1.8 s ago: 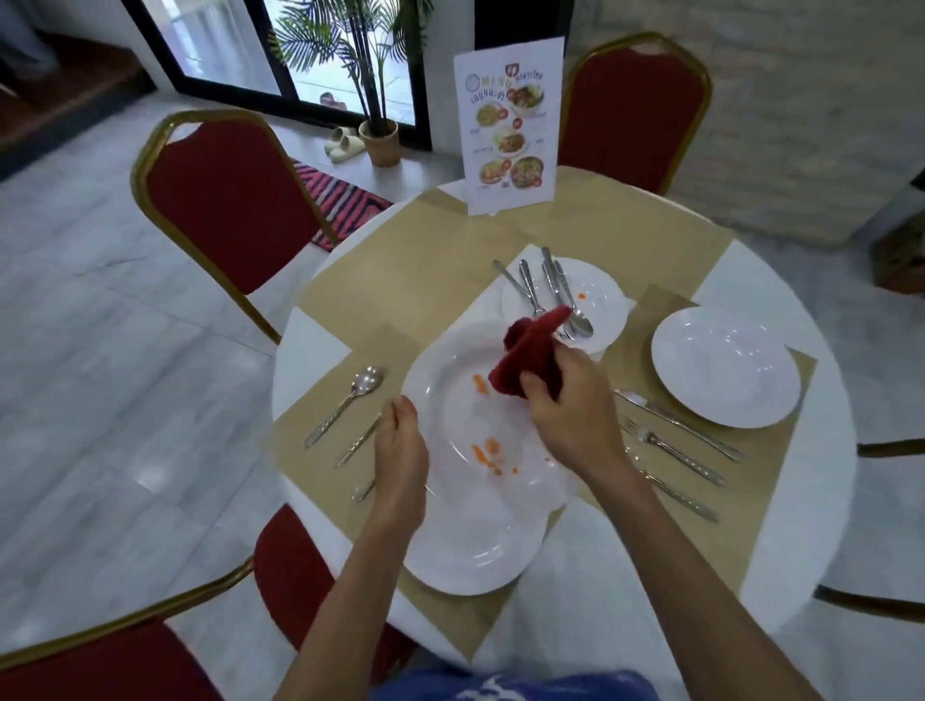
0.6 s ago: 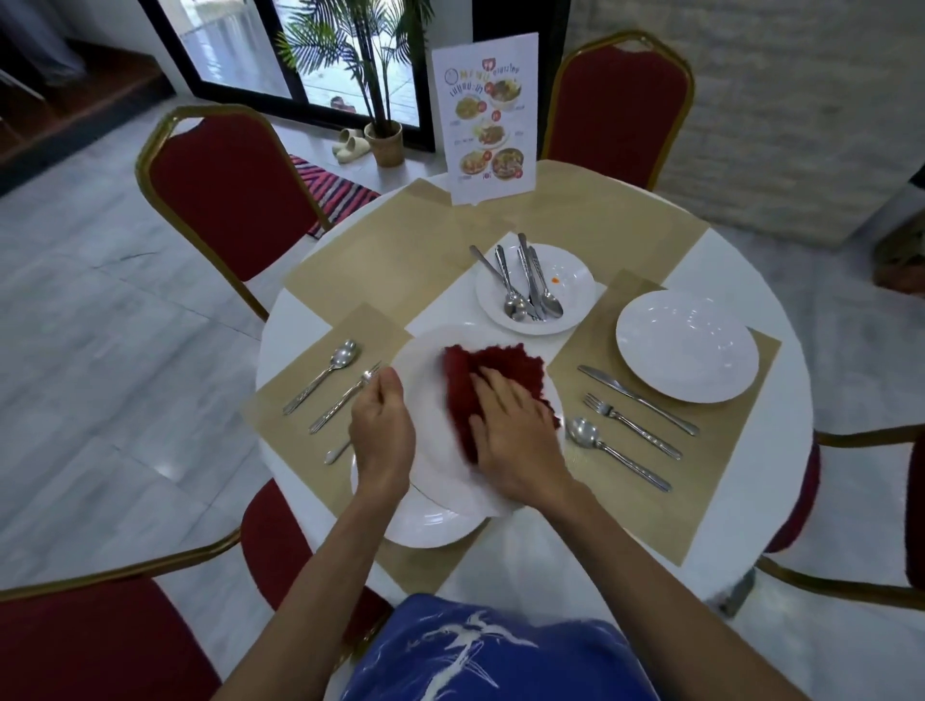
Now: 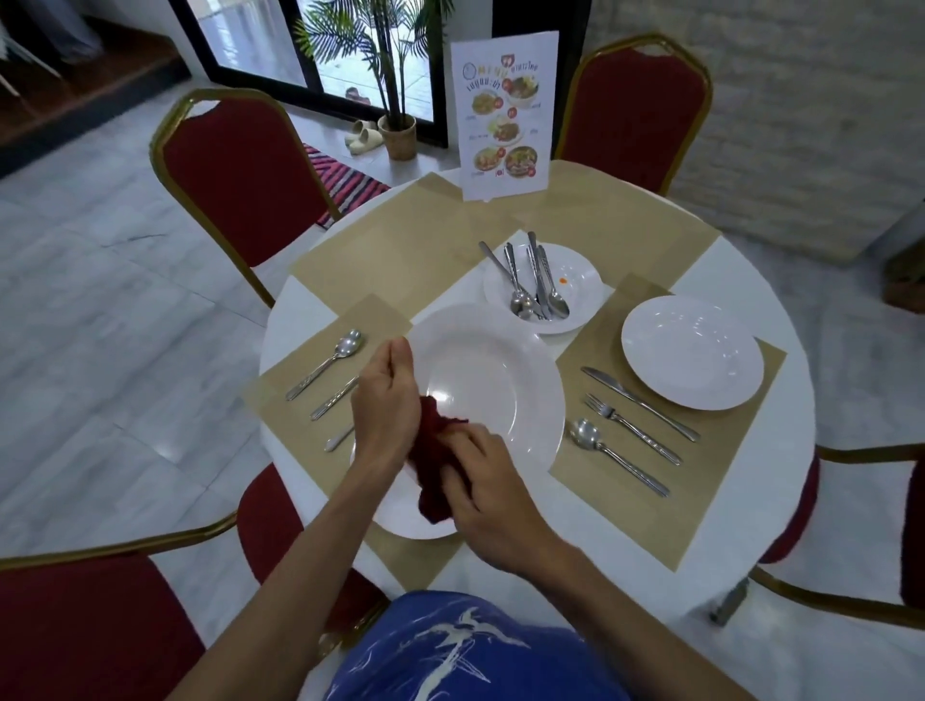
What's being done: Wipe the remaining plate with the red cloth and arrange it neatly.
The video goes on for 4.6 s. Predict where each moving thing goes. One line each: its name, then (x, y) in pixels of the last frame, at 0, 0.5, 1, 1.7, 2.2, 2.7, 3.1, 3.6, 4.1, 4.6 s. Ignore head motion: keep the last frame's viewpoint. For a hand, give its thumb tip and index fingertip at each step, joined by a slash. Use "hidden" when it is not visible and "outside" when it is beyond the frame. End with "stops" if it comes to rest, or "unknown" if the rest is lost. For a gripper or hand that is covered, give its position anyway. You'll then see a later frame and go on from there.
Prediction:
red cloth: (432, 455) (441, 454) (503, 424) (563, 409) (640, 390) (616, 417) (561, 384) (450, 317) (416, 269) (409, 277)
white plate: (477, 397) (468, 408) (471, 417) (505, 419) (571, 432) (568, 401) (501, 375) (396, 274) (368, 262) (362, 265)
left hand: (398, 337)/(412, 375) (388, 339)/(402, 373) (395, 340)/(413, 373) (472, 319)/(463, 358) (504, 360)/(528, 381) (511, 321)/(522, 356) (429, 341)/(443, 347) (309, 257)/(333, 253) (316, 282)/(318, 285) (311, 283)/(311, 286)
right hand: (447, 469)/(434, 442) (465, 475)/(455, 437) (519, 449)/(509, 421) (554, 400)/(570, 394) (627, 401)/(643, 379) (614, 394)/(616, 399) (555, 370)/(568, 375) (450, 297)/(458, 310) (413, 255)/(421, 264) (407, 263)/(414, 273)

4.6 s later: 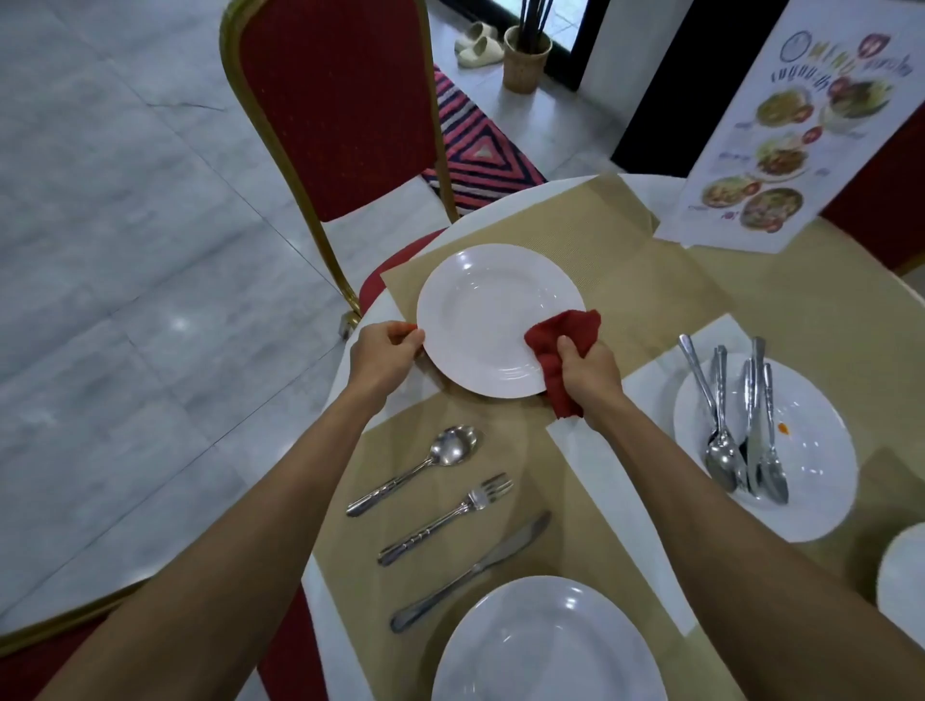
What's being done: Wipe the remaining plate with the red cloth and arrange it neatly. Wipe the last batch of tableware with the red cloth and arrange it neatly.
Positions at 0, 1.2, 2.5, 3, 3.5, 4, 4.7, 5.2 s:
red cloth: (559, 351) (924, 679) outside outside outside outside outside outside
metal spoon: (721, 426) (734, 434) outside outside outside outside outside outside
left hand: (421, 331)/(417, 327) (749, 414)/(701, 385) outside outside outside outside outside outside
right hand: (566, 334)/(565, 343) outside/(879, 615) outside outside outside outside outside outside

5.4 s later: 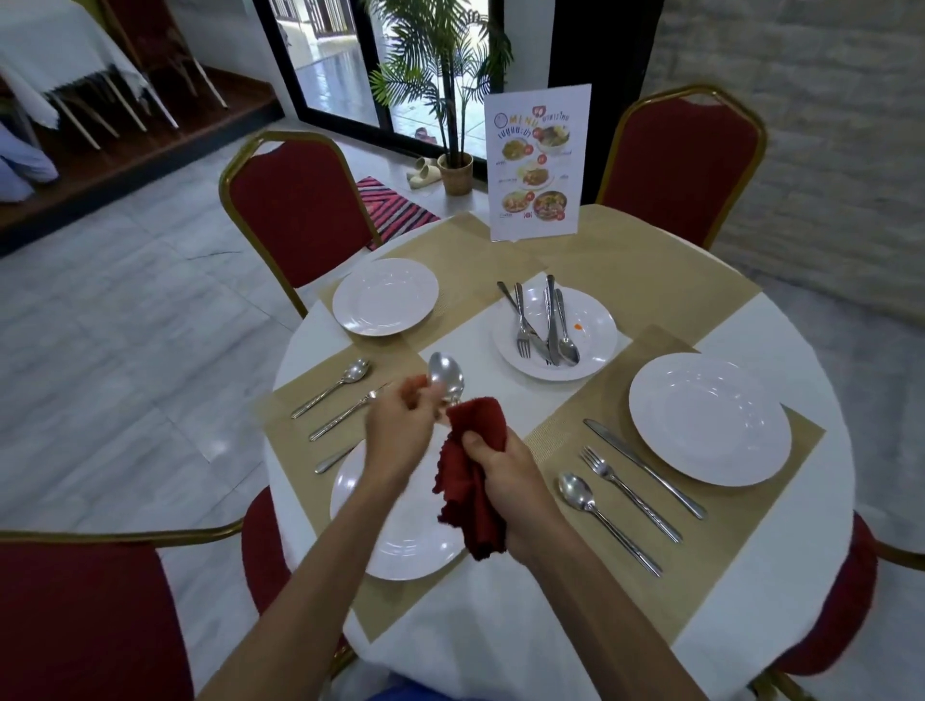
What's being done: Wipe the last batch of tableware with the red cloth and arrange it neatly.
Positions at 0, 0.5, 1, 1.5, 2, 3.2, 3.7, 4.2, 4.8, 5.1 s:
red cloth: (470, 477) (490, 467) (508, 278) (495, 260) (502, 269) (583, 329) (591, 362) (584, 365) (621, 384) (574, 380)
metal spoon: (448, 390) (431, 343) (477, 263) (473, 237) (476, 239) (482, 244) stops
metal fork: (520, 324) (520, 324) (520, 324) (520, 324) (520, 324) (521, 330) (517, 327) (527, 301) (532, 393) (552, 417)
left hand: (444, 383)/(449, 387) (434, 346)/(438, 354) (466, 257)/(472, 263) (480, 244)/(467, 235) (481, 245)/(467, 226) (528, 309)/(530, 312) (517, 307)/(522, 313) (517, 301)/(515, 302) (534, 388)/(535, 402) (561, 399)/(560, 415)
right hand: (465, 434)/(455, 431) (479, 430)/(466, 423) (498, 265)/(500, 271) (492, 243)/(495, 252) (505, 250)/(513, 254) (601, 299)/(592, 305) (610, 332)/(597, 337) (616, 336)/(593, 343) (640, 369)/(626, 370) (582, 367)/(573, 364)

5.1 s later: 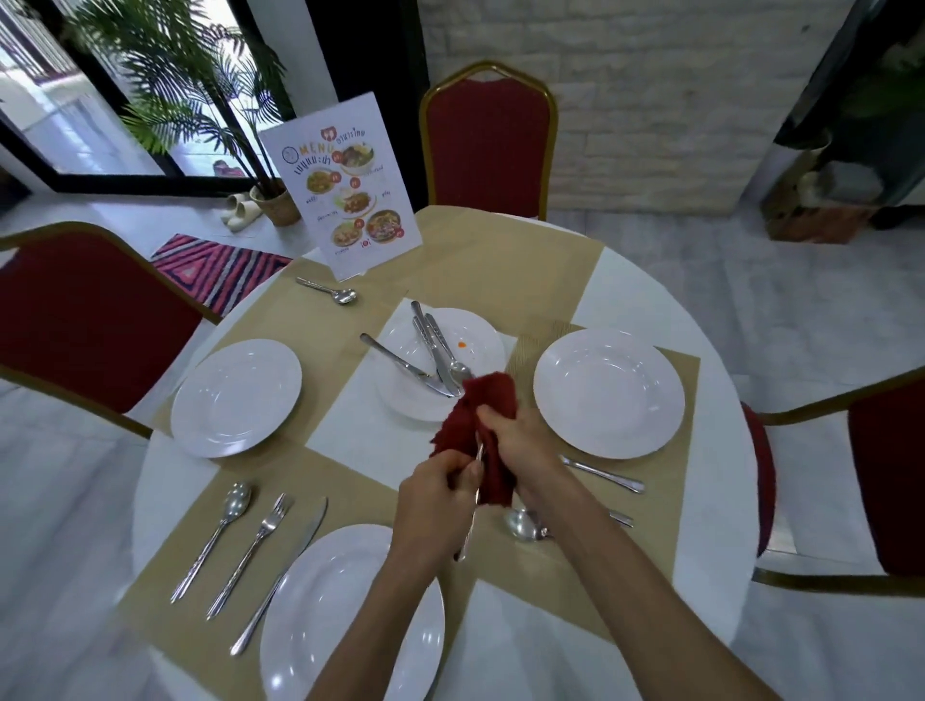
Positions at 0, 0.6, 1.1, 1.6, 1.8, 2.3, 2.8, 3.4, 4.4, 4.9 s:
red cloth: (480, 431) (476, 473) (468, 539) (475, 570) (453, 549) (467, 582) (447, 516) (388, 379) (351, 325) (384, 279)
metal fork: (474, 484) (495, 506) (493, 556) (432, 515) (452, 535) (396, 485) (363, 457) (335, 366) (321, 311) (312, 308)
left hand: (476, 465)/(481, 486) (438, 431)/(442, 441) (423, 476)/(430, 484) (386, 478)/(393, 487) (401, 473)/(407, 480) (363, 455)/(373, 472) (357, 455)/(372, 479) (309, 355)/(316, 355) (325, 307)/(297, 293) (343, 303)/(337, 290)
right hand: (482, 412)/(472, 414) (473, 449)/(457, 447) (451, 493)/(437, 510) (443, 533)/(424, 554) (432, 525)/(419, 529) (435, 546)/(426, 538) (441, 458)/(422, 483) (368, 364)/(372, 367) (344, 307)/(353, 309) (379, 250)/(379, 267)

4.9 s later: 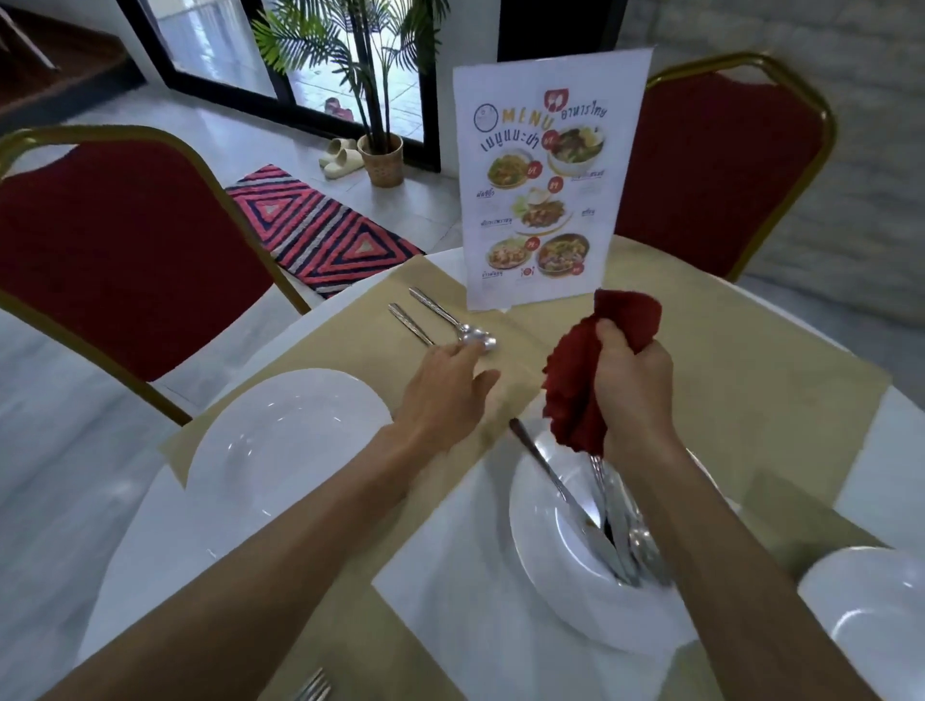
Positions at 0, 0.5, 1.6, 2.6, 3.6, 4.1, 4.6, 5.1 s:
red cloth: (587, 369) (721, 687) outside outside outside outside outside outside
metal table knife: (572, 502) (564, 526) outside outside outside outside outside outside
left hand: (493, 370)/(483, 342) (511, 483)/(505, 481) outside outside outside outside outside outside
right hand: (601, 322)/(580, 343) (782, 594)/(688, 630) outside outside outside outside outside outside

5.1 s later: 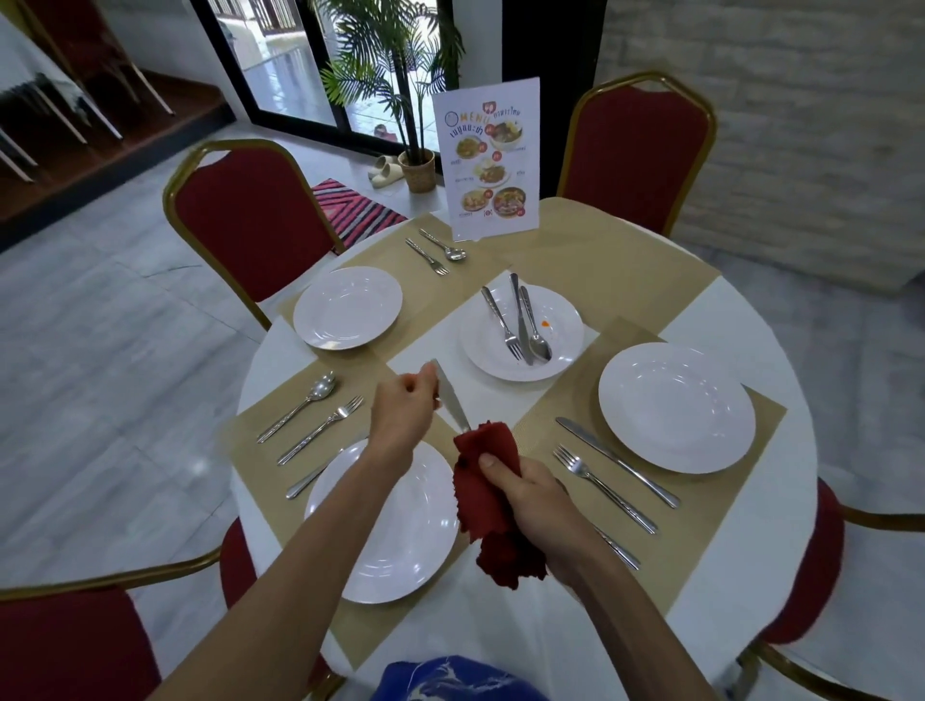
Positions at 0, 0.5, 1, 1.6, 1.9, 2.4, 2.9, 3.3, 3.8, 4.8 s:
red cloth: (491, 500) (474, 474) (519, 334) (449, 285) (435, 295) (447, 289) (525, 315) (531, 351) (516, 383) (596, 401)
metal table knife: (465, 428) (425, 366) (457, 328) (425, 263) (425, 282) (424, 282) (413, 272) stops
metal fork: (503, 324) (503, 324) (503, 324) (503, 324) (503, 324) (506, 329) (509, 333) (501, 346) (485, 365) (514, 466)
left hand: (430, 362)/(442, 396) (428, 365)/(444, 372) (430, 319)/(438, 317) (404, 250)/(415, 242) (421, 272)/(410, 270) (429, 276)/(410, 275) (472, 279)/(479, 280) (490, 313)/(492, 312) (474, 346)/(467, 361) (507, 467)/(506, 498)
right hand: (481, 454)/(465, 477) (464, 434)/(447, 460) (506, 293)/(502, 323) (436, 273)/(441, 277) (431, 280)/(432, 284) (451, 272)/(450, 278) (530, 271)/(531, 300) (550, 318)/(533, 326) (553, 355)/(521, 364) (608, 375)/(597, 383)

